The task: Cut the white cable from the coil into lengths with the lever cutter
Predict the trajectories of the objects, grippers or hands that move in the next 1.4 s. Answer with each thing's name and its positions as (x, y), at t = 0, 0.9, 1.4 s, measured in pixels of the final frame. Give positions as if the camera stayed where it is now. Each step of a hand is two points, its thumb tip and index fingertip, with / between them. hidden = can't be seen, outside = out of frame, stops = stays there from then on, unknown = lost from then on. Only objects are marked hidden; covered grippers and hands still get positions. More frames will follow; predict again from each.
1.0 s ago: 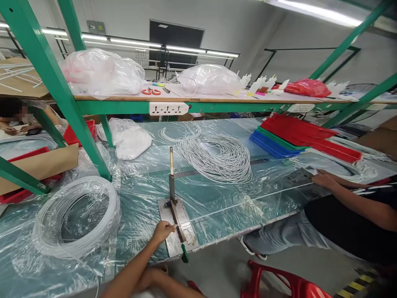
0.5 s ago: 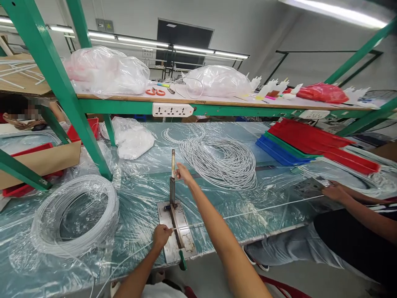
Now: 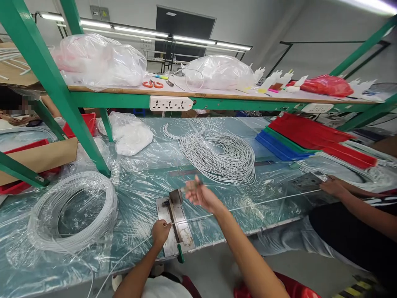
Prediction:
white cable strand: (172, 223) (173, 223) (157, 222)
cutter lever with wooden handle: (182, 193) (191, 239) (193, 227)
left hand: (170, 222)/(168, 231) (171, 222)/(168, 231) (162, 219)/(162, 226)
right hand: (196, 177)/(185, 185) (193, 258)/(193, 265) (209, 244)/(197, 237)

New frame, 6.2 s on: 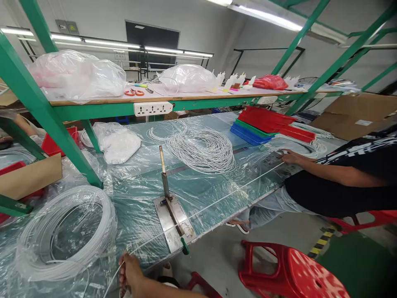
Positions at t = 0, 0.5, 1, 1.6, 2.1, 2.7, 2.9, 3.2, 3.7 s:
white cable strand: (163, 233) (175, 223) (174, 221) (174, 219) (173, 218) (168, 223) (167, 221) (163, 215) (148, 224)
cutter lever with wooden handle: (164, 171) (164, 171) (164, 171) (168, 173) (194, 227) (193, 232) (193, 233) (183, 193) (164, 171)

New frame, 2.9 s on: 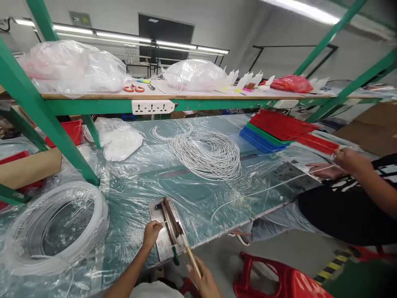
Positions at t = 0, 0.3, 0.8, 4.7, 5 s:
white cable strand: (159, 225) (154, 220) (134, 231) (165, 234) (165, 229)
cutter lever with wooden handle: (185, 243) (177, 200) (161, 173) stops
left hand: (163, 222)/(161, 229) (156, 220)/(158, 224) (139, 219)/(139, 221) (168, 237)/(166, 242) (167, 227)/(164, 236)
right hand: (190, 261)/(188, 249) (194, 193)/(181, 197) (156, 171)/(158, 163) unknown

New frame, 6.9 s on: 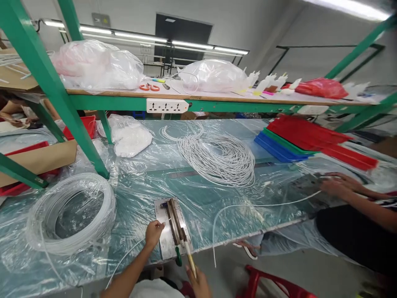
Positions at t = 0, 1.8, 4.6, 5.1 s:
white cable strand: (160, 227) (129, 210) (138, 230) (167, 230)
cutter lever with wooden handle: (187, 248) (168, 174) stops
left hand: (164, 223)/(161, 231) (133, 207)/(136, 211) unknown
right hand: (186, 268)/(185, 271) (140, 244)/(139, 223) (115, 237)/(108, 250) unknown

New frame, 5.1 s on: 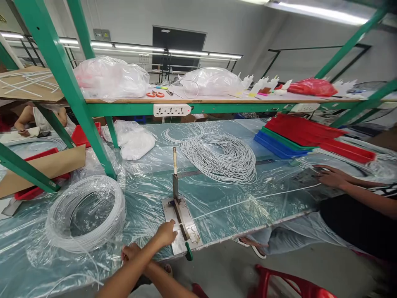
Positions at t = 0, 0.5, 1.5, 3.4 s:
cutter lever with wooden handle: (175, 172) (175, 172) (202, 227) (176, 173)
left hand: (176, 231)/(177, 224) (178, 221)/(176, 228) (176, 219)/(175, 225) unknown

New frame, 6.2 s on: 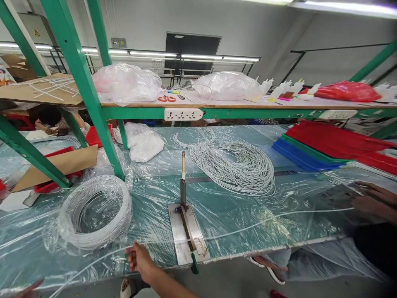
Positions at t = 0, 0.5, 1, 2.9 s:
white cable strand: (149, 244) (182, 240) (183, 228) (175, 226)
cutter lever with wooden handle: (184, 178) (184, 178) (184, 178) (208, 234)
right hand: (131, 239)/(127, 253) (127, 238)/(124, 238) (181, 181)/(178, 183) (223, 252)/(214, 245)

